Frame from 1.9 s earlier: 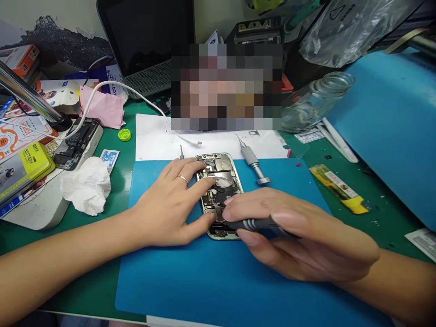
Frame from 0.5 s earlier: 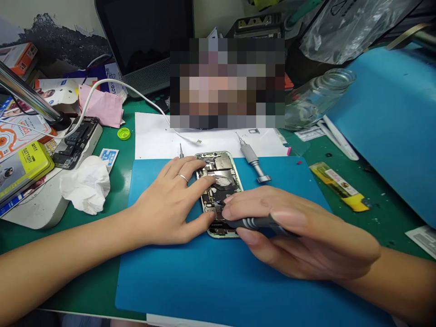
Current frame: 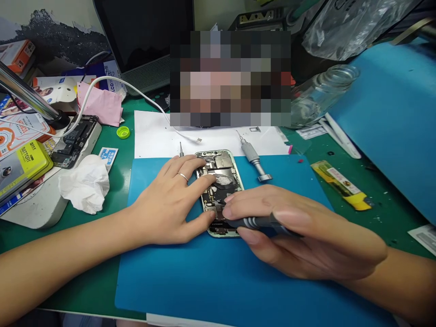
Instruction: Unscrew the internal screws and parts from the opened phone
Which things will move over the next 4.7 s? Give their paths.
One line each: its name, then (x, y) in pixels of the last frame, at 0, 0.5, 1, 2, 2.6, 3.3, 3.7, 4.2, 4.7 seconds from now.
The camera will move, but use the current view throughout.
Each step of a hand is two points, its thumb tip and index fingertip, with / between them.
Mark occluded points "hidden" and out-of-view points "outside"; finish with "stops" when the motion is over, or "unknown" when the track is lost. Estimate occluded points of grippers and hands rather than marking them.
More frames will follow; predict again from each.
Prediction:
dark gray precision screwdriver: (259, 222) (263, 203) (250, 208) hidden (245, 202) (256, 197) (254, 198) (251, 199) (250, 198)
right hand: (239, 227)/(235, 227) (247, 208)/(279, 172) (240, 214)/(246, 196) unknown

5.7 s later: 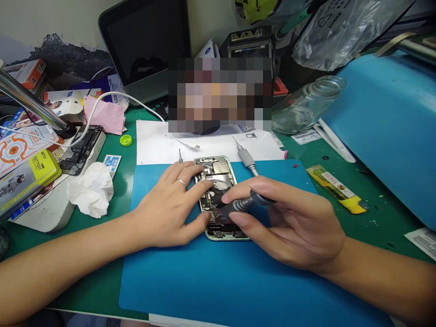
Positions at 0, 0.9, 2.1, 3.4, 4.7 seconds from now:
dark gray precision screwdriver: (242, 204) (243, 207) (244, 207) (243, 207) (256, 185)
left hand: (210, 215)/(212, 187) (211, 214)/(213, 186) (209, 215)/(213, 188) (210, 215)/(213, 188) (180, 189)/(190, 184)
right hand: (231, 213)/(254, 184) (231, 215)/(252, 185) (231, 216)/(253, 185) (231, 215)/(255, 185) (245, 199)/(302, 159)

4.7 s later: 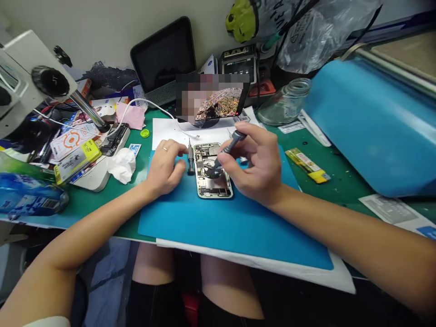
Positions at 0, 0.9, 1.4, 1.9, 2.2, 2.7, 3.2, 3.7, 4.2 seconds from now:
dark gray precision screwdriver: (228, 152) (263, 113) (226, 144) (183, 166) (185, 159) stops
silver screwdriver with green cap: (238, 148) (238, 148) (238, 148) (238, 148) (238, 148) (237, 145) (274, 142) (260, 140) (255, 134)
left hand: (181, 159)/(189, 157) (169, 254)/(154, 233) (184, 266)/(183, 244) (185, 271)/(185, 258) (190, 298)/(201, 298) (241, 253)/(236, 224) (280, 277)/(252, 206) (276, 263)/(247, 206) (267, 260)/(240, 206)
right hand: (219, 159)/(234, 126) (264, 110)/(280, 85) (228, 155)/(221, 142) (186, 161)/(181, 166) (239, 142)/(227, 142) (237, 165)/(235, 162) (275, 138)/(262, 141) (267, 133)/(248, 126) (239, 141)/(249, 120)

